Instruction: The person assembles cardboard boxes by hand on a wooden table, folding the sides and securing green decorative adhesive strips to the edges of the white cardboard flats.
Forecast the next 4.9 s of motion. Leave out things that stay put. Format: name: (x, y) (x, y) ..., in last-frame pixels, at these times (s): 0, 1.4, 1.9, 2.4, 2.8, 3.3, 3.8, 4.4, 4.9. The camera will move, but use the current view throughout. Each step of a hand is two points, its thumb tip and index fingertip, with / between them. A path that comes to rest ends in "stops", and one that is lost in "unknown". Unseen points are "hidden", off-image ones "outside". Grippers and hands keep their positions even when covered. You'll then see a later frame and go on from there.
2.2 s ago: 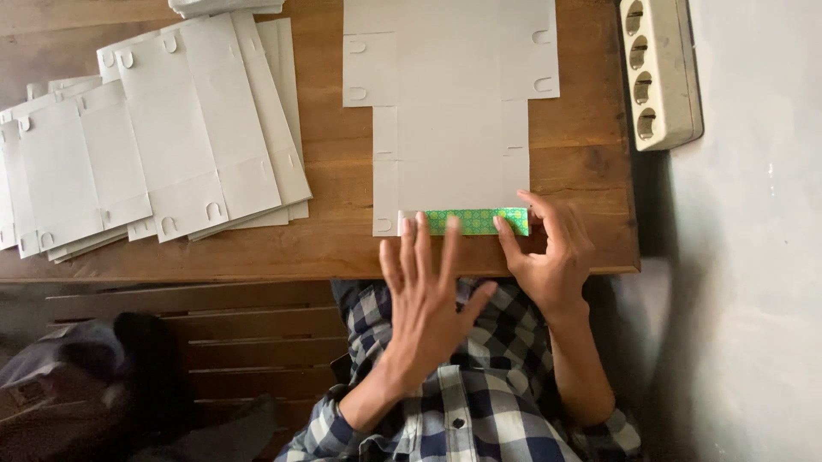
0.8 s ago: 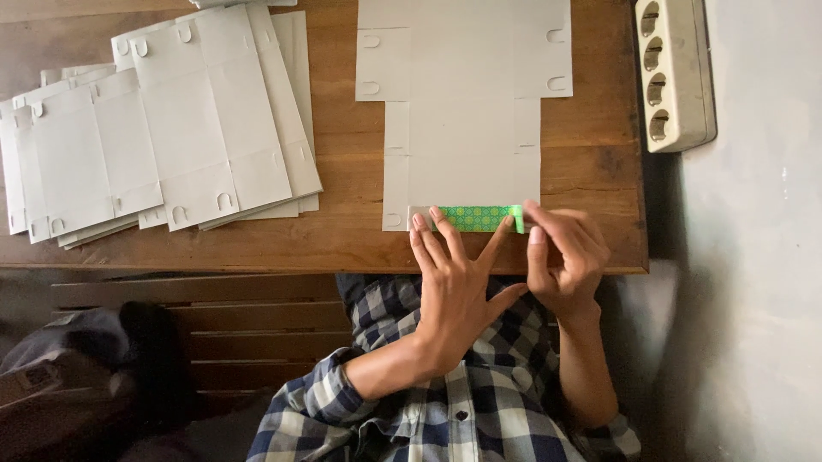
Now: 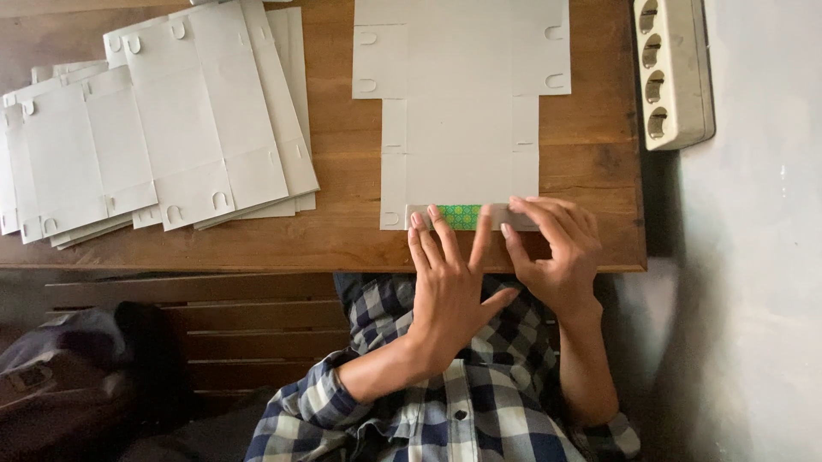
left hand: (513, 300)/(489, 208) (502, 296)/(498, 223) (506, 294)/(497, 224) (506, 292)/(499, 223) (507, 293)/(499, 225) (505, 294)/(497, 224) (505, 294)/(498, 225) (506, 292)/(498, 224) (500, 332)/(493, 269)
right hand: (504, 224)/(511, 199) (513, 204)/(523, 187) (508, 208)/(519, 188) (507, 223)/(512, 194) (509, 209)/(523, 186) (508, 218)/(516, 188) (512, 231)/(515, 192) (514, 212)/(520, 188) (511, 227)/(517, 193)

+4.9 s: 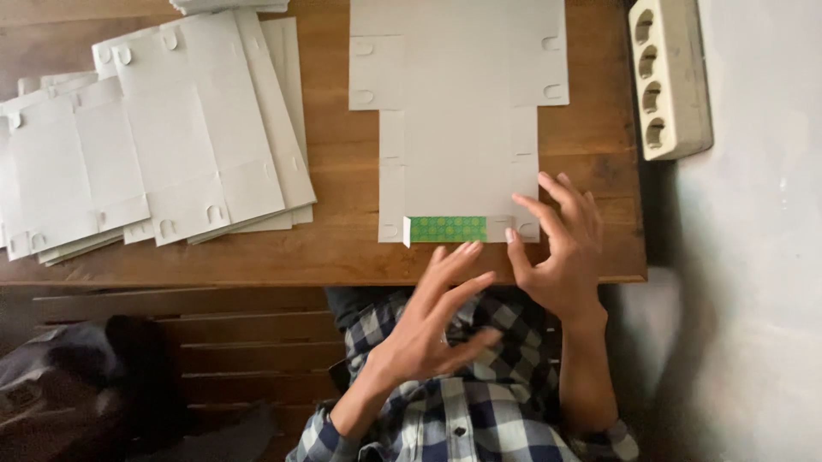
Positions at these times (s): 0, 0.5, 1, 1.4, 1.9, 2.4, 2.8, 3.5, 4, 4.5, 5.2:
white cardboard box flat with green patterned flaps: (459, 108) (458, 108) (461, 109) (462, 109) (463, 108) (466, 107) (463, 107) (461, 108) (461, 110) (453, 112) (445, 118)
left hand: (501, 338)/(493, 275) (445, 286)/(415, 243) (417, 248)/(409, 237) (412, 237)/(396, 220) (408, 229)/(397, 219) (408, 224)/(398, 218) (410, 236)/(401, 219) (408, 226)/(399, 213) (410, 241)/(401, 220) (419, 240)/(398, 218) (386, 261)/(408, 265)
right hand: (510, 231)/(515, 197) (477, 238)/(464, 223) (429, 232)/(465, 228) (429, 233)/(463, 227) (429, 231)/(464, 225) (432, 230)/(466, 225) (430, 231)/(465, 225) (428, 231)/(463, 226) (428, 231)/(462, 227) (482, 234)/(502, 209) (520, 227)/(518, 217)

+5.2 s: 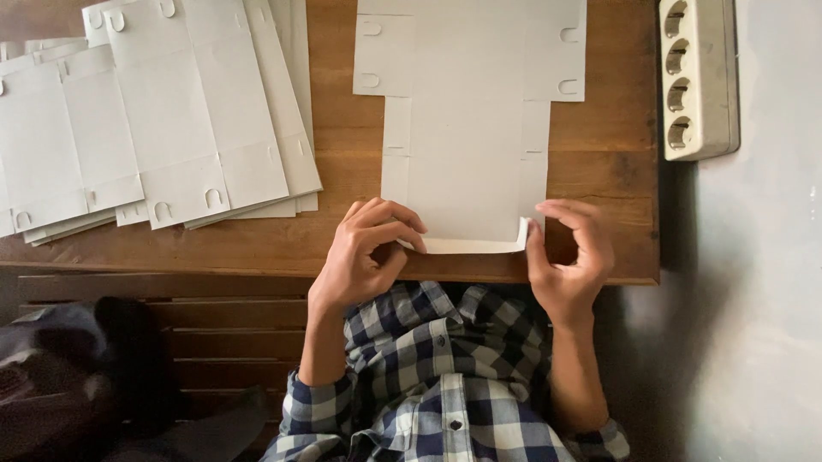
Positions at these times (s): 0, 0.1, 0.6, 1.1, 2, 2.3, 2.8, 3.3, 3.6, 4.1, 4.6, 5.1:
left hand: (396, 249)/(420, 254) (396, 246)/(419, 258) (431, 266)/(420, 266) (444, 269)/(437, 237) (484, 240)/(489, 201) (505, 242)/(511, 200) (514, 243)/(513, 198) (514, 246)/(511, 196) (517, 250)/(514, 185) (507, 230)/(498, 195) (516, 224)/(498, 188) (516, 221)/(500, 187)
right hand: (538, 219)/(537, 208) (530, 219)/(530, 210) (566, 215)/(555, 203) (547, 214)/(548, 190) (547, 216)/(546, 176) (557, 215)/(559, 169) (564, 218)/(580, 171) (536, 229)/(548, 177) (528, 226)/(533, 183) (525, 220)/(531, 190) (527, 213)/(534, 181) (518, 153)/(552, 168)

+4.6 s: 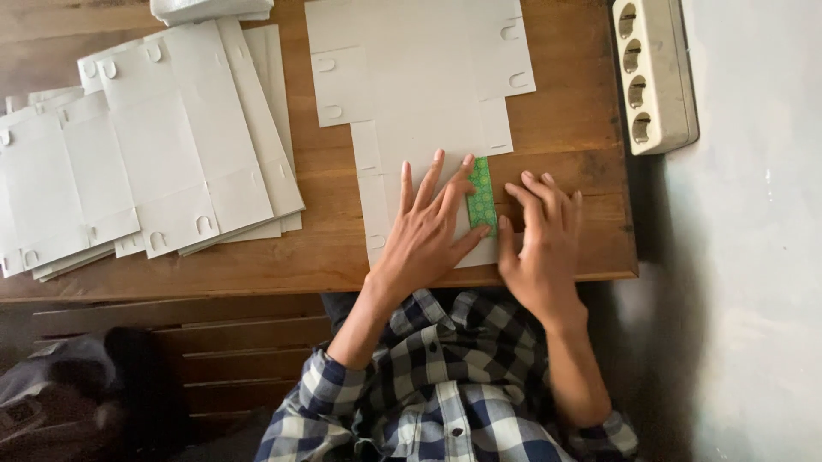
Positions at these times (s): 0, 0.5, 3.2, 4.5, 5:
left hand: (493, 229)/(472, 196) (492, 225)/(474, 195) (488, 232)/(485, 206) stops
right hand: (503, 217)/(507, 186) (492, 161)/(525, 172) (600, 202)/(588, 207) (500, 216)/(519, 184) (498, 232)/(513, 185)

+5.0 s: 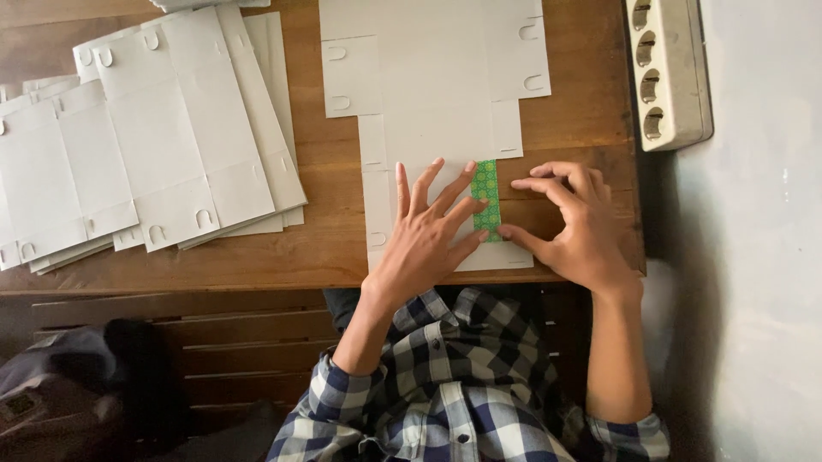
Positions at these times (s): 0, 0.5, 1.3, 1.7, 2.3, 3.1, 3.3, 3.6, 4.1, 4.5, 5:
left hand: (489, 233)/(483, 209) (488, 231)/(483, 206) (488, 232)/(482, 209) (487, 236)/(485, 206) (421, 263)/(366, 215) (418, 264)/(381, 210) (418, 265)/(390, 210) (417, 264)/(396, 210) (419, 262)/(410, 216) (405, 270)/(395, 211) (385, 181)/(367, 178)
right hand: (498, 232)/(514, 184) (494, 166)/(529, 172) (499, 207)/(519, 173) (498, 235)/(512, 170) (479, 244)/(443, 193) (466, 252)/(396, 206) (465, 248)/(397, 209) (463, 246)/(397, 213) (467, 251)/(406, 195) (465, 262)/(408, 201) (465, 261)/(408, 201)

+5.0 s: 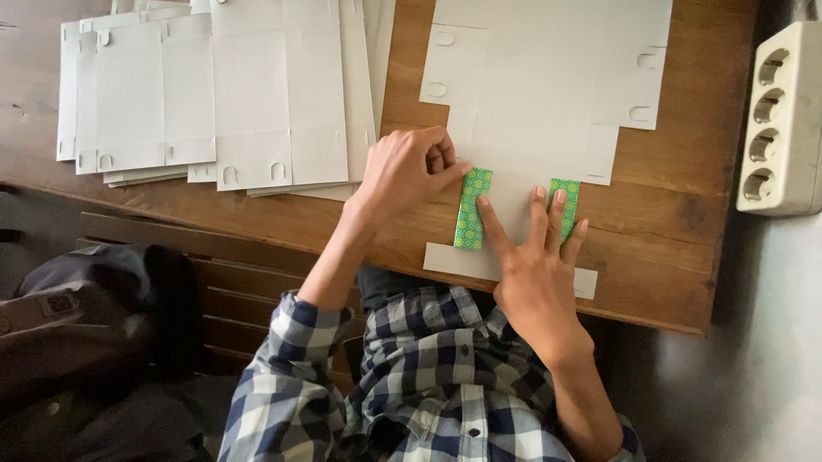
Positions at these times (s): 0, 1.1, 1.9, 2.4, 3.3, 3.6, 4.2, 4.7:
left hand: (465, 172)/(447, 166) (461, 228)/(451, 191) (465, 238)/(463, 194) (468, 197)/(464, 190) (468, 203)/(454, 173) (459, 231)/(454, 192) (463, 236)/(468, 190) (465, 179)/(455, 163)
right hand: (521, 272)/(483, 198) (527, 271)/(484, 200) (517, 254)/(492, 208) (474, 230)/(491, 210) (476, 230)/(489, 208) (482, 232)/(489, 205) stops

